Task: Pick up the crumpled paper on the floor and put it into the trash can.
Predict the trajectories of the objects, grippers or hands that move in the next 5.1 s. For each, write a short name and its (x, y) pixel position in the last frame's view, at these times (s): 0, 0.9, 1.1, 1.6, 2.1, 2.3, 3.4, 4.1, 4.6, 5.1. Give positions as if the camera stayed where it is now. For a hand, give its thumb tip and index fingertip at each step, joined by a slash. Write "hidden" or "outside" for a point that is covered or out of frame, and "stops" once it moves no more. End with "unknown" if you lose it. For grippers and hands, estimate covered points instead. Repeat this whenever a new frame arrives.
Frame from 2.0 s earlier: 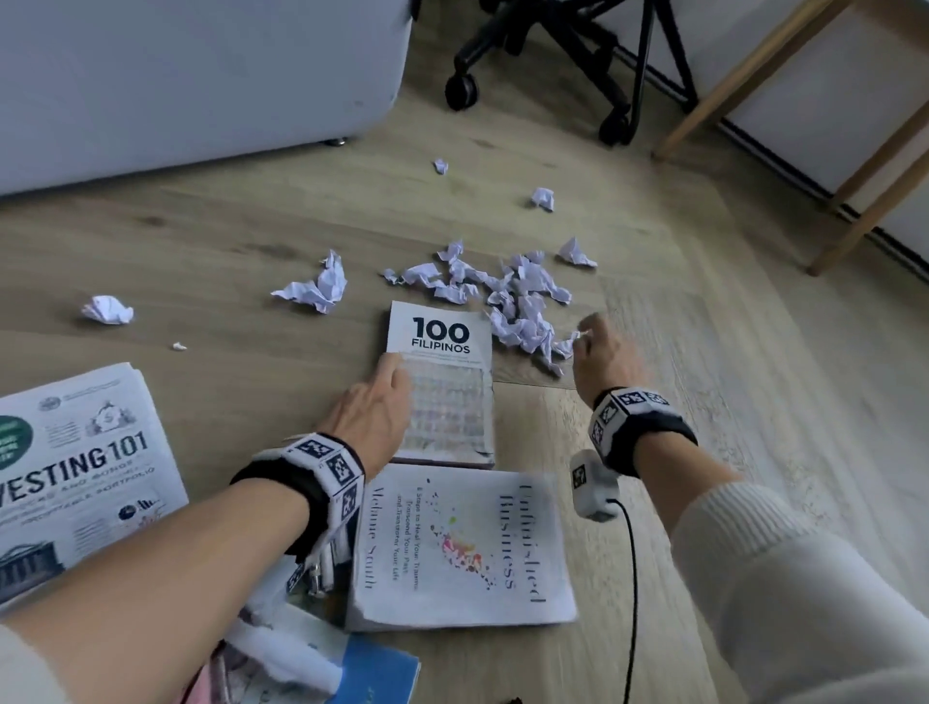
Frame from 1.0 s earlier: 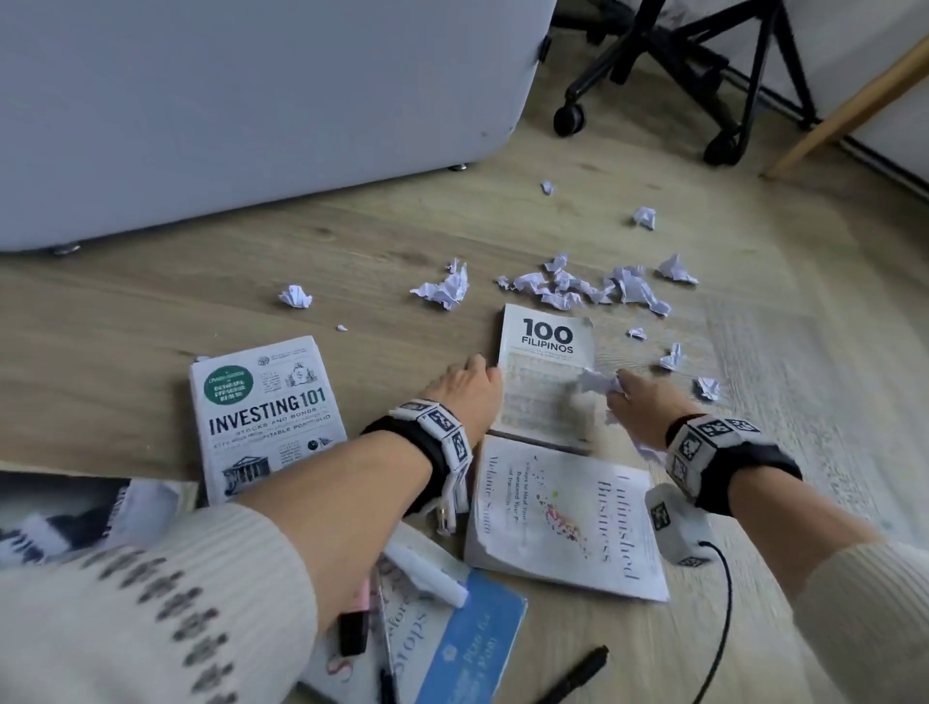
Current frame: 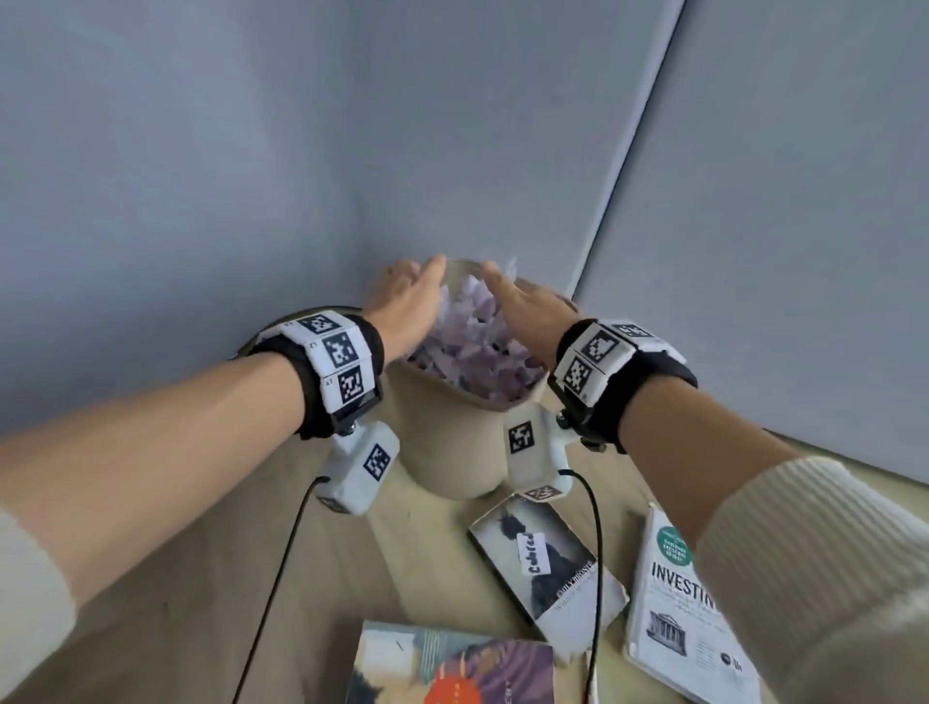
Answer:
crumpled paper ball: hidden hidden hidden hidden hidden (642, 473) hidden (777, 557) (778, 557) hidden
large crumpled paper: (898, 615) (898, 615) (898, 615) (865, 618) hidden hidden hidden hidden hidden hidden
cluster of crumpled paper scraps: outside outside outside outside outside outside outside outside (878, 594) hidden
left hand: (439, 254)/(436, 286) (812, 524)/(794, 510) (803, 585)/(803, 528) (760, 543)/(770, 551) (674, 466)/(677, 469) (660, 509)/(654, 487) (752, 569)/(770, 576) (766, 573)/(784, 582) (765, 578)/(783, 584) (786, 603)/(773, 582)
right hand: (491, 260)/(497, 283) outside outside (888, 629)/(870, 614) (818, 573)/(814, 587) (782, 528)/(788, 548) outside outside (849, 571)/(873, 595) (889, 627)/(881, 637)

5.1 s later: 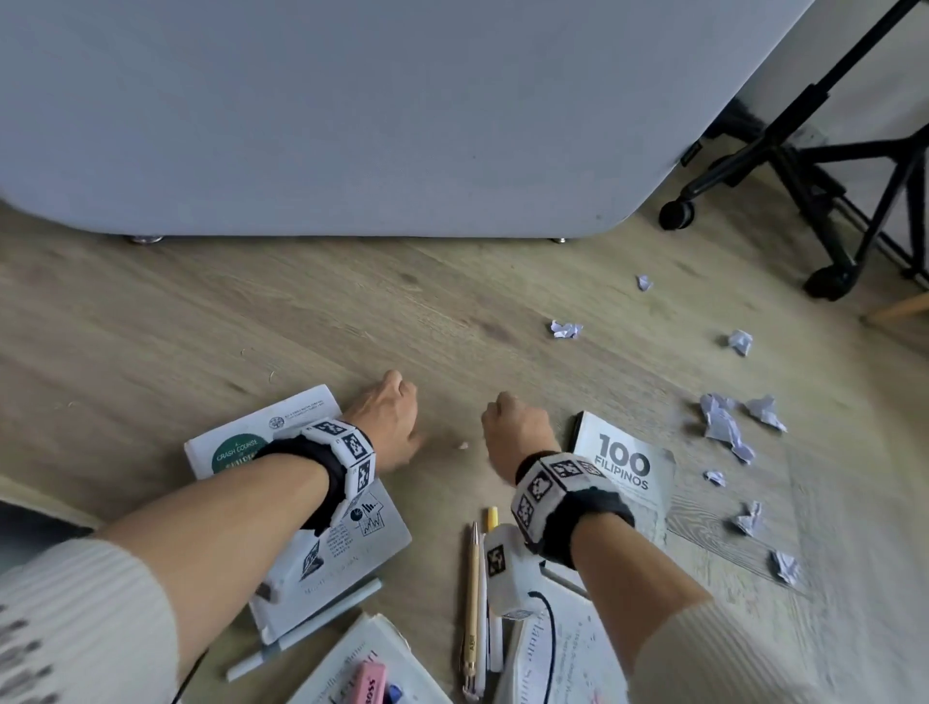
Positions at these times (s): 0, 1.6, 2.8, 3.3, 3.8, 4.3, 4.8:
long crumpled paper: (724, 427) (724, 427) (735, 436) (724, 470) (708, 519) (557, 475) hidden
small paper scrap: (714, 478) (749, 458) (720, 365) hidden hidden hidden hidden
left hand: (420, 428)/(410, 409) (837, 547)/(755, 482) (770, 440)/(722, 388) (725, 432)/(718, 429) (723, 512)/(713, 510) (576, 473)/(540, 482) unknown
right hand: (497, 404)/(499, 410) (761, 699)/outside unknown

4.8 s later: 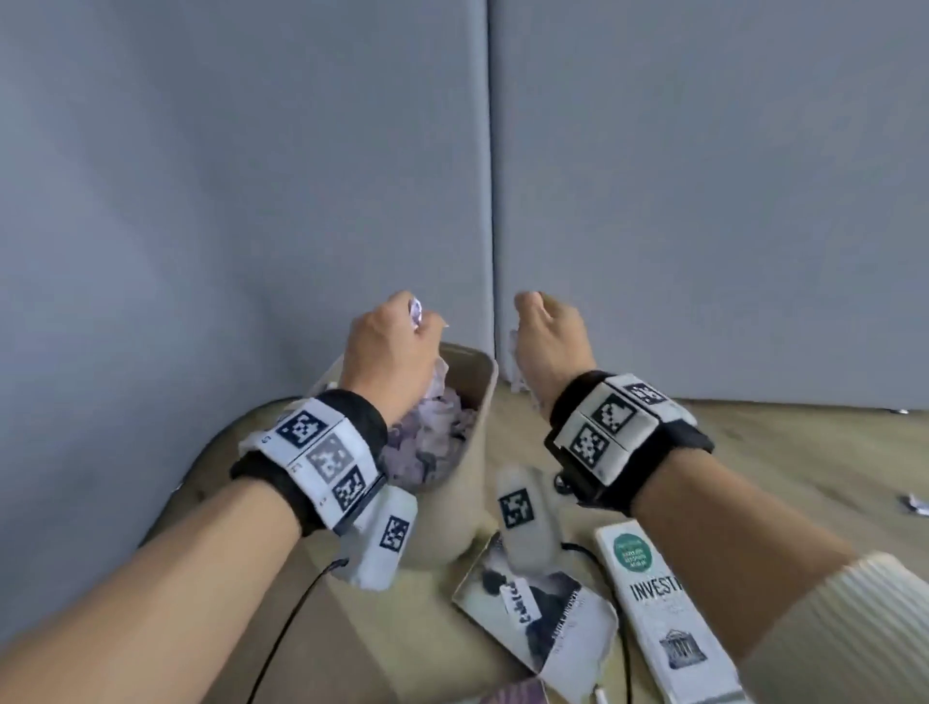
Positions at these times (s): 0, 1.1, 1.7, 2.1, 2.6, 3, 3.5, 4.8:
left hand: (422, 312)/(404, 336) (737, 424)/(726, 432) (870, 609)/(851, 572) (920, 677)/(845, 515) (920, 666)/(845, 511) (928, 665)/(845, 507) (926, 671)/(848, 508) outside
right hand: (523, 306)/(525, 331) (815, 453)/(818, 463) outside outside (920, 491)/outside outside outside outside

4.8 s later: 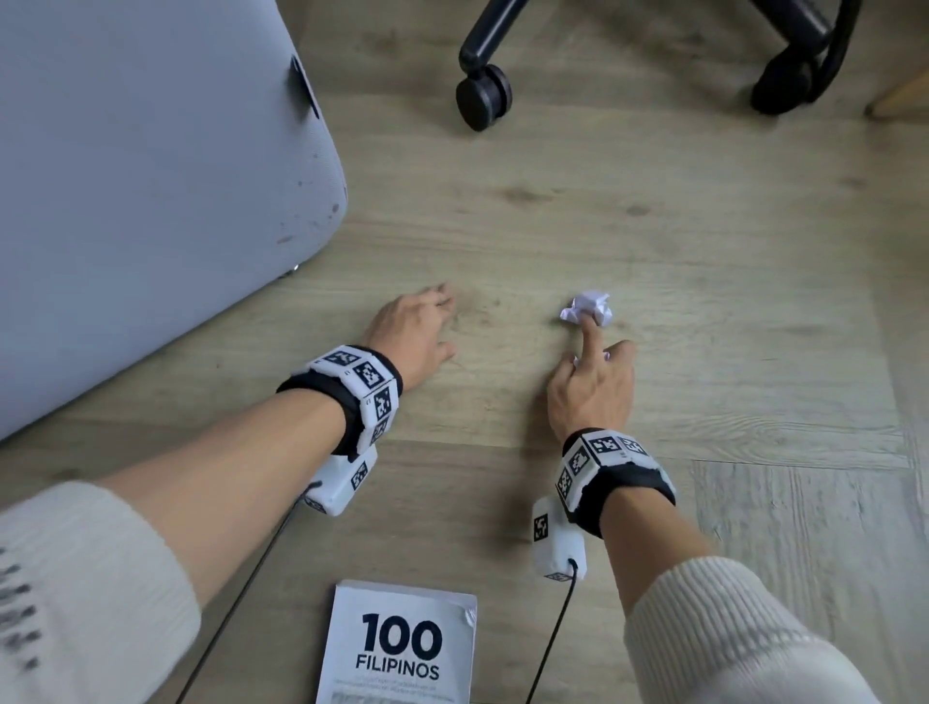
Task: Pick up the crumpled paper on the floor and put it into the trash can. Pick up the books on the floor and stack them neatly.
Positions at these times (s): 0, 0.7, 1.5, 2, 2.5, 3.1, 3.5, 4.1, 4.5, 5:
round crumpled paper: (586, 308) (562, 451) (457, 549) outside hidden hidden hidden hidden hidden hidden
tiny crumpled paper: hidden hidden (225, 629) outside hidden hidden hidden hidden hidden hidden
left hand: (455, 340)/(452, 289) (314, 503)/(344, 506) (194, 657)/(216, 665) outside unknown
right hand: (575, 355)/(582, 312) (576, 429)/(565, 460) (468, 558)/(477, 561) outside unknown

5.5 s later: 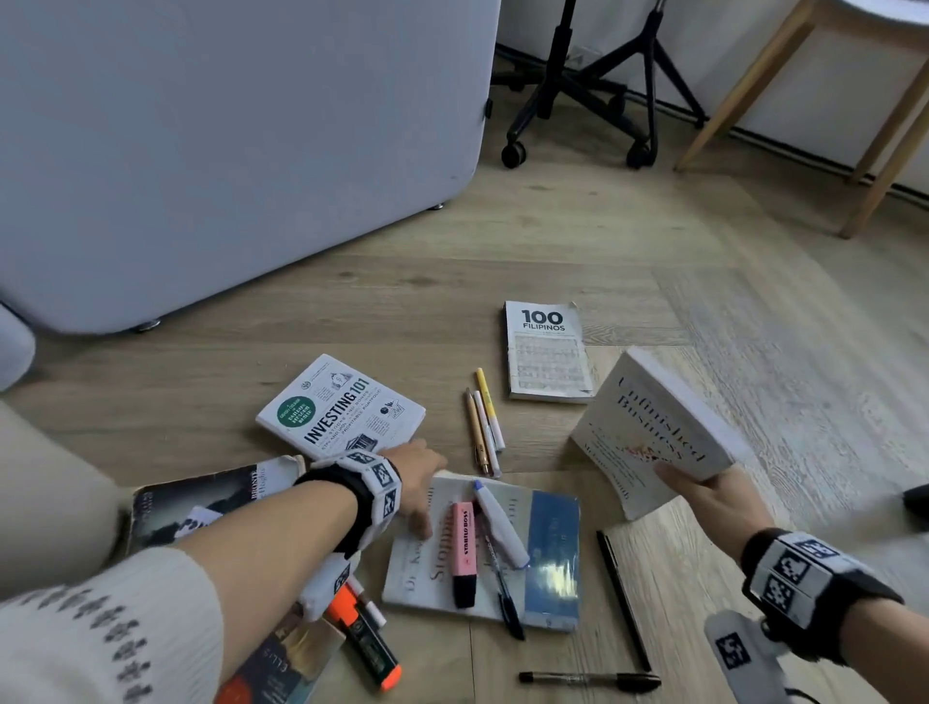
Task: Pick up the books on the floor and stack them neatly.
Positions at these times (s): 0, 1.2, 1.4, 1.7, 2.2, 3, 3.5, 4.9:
100 Filipinos book: (547, 350) (547, 350) (547, 350) (547, 350) (547, 350) (547, 350) (547, 350) (626, 390)
white Unfinished Business book: (656, 433) (655, 463) (720, 454) (672, 463) (639, 450) (325, 388) (564, 386) (732, 403)
white and blue Kevin Leman book: (483, 552) (656, 356) (714, 361) (672, 405) (670, 540) (324, 299) (566, 308) (658, 499)
golden brown pen: (476, 431) (476, 431) (476, 431) (447, 424) (457, 407) stops
left hand: (433, 541)/(432, 493) (544, 345)/(533, 374) (496, 465)/(507, 451) (506, 460)/(507, 460) (472, 419)/(477, 424) outside (362, 360)/(356, 363) (606, 408)/(587, 380)
right hand: (662, 466)/(665, 449) (659, 425)/(650, 418) (721, 426)/(721, 426) (681, 477)/(700, 392) (640, 437)/(669, 442) (324, 359)/(369, 341) (567, 363)/(588, 338) (716, 369)/(702, 403)

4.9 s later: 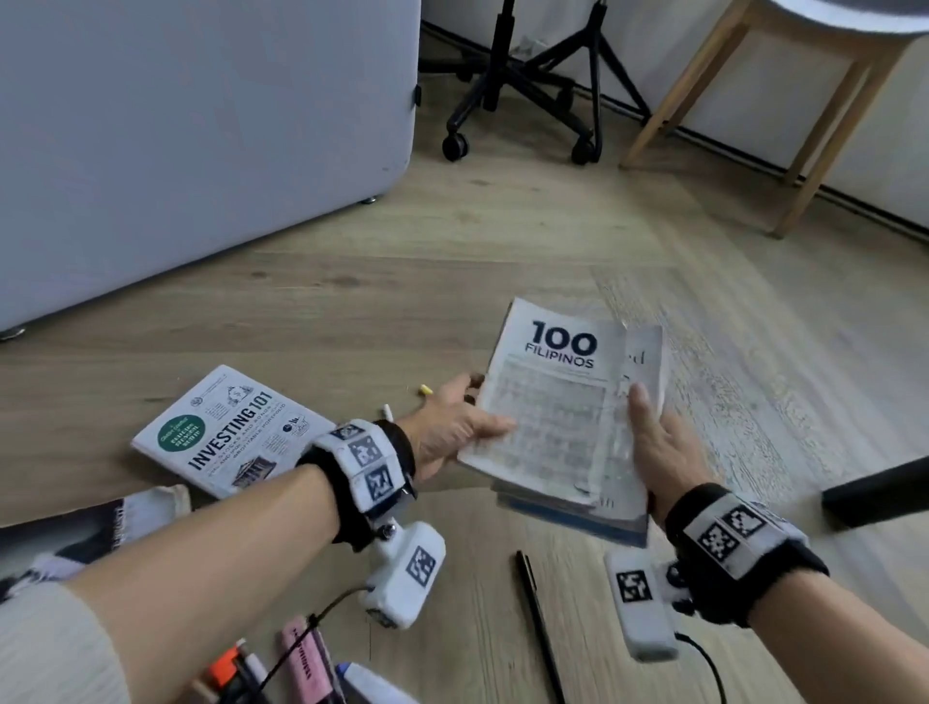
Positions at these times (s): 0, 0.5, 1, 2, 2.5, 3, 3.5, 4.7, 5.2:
100 Filipinos book: (544, 402) (346, 442) (218, 515) (415, 543) (480, 484) (484, 468) (430, 535) (435, 567) (453, 590)
white Unfinished Business book: (639, 421) (295, 642) (129, 603) (411, 691) (411, 691) (411, 691) hidden (409, 474) hidden
white and blue Kevin Leman book: (573, 520) (356, 588) (297, 635) (478, 635) (478, 635) (478, 635) hidden (441, 417) hidden
colorful book with orange circle: outside outside outside (230, 605) (387, 577) (401, 552) (428, 664) (446, 478) hidden
left hand: (515, 425)/(501, 393) (330, 475)/(321, 439) outside (198, 527)/(221, 521) (417, 520)/(428, 534) (368, 511)/(341, 527) (419, 492)/(388, 536) (433, 576)/(366, 476) (270, 449)/(235, 485)
right hand: (628, 381)/(622, 414) (338, 437)/(336, 433) (194, 526)/(252, 474) (402, 552)/(471, 505) (481, 470)/(496, 481) (516, 446)/(520, 462) (421, 509)/(435, 491) (429, 606)/(428, 537) (460, 561)/(450, 550)

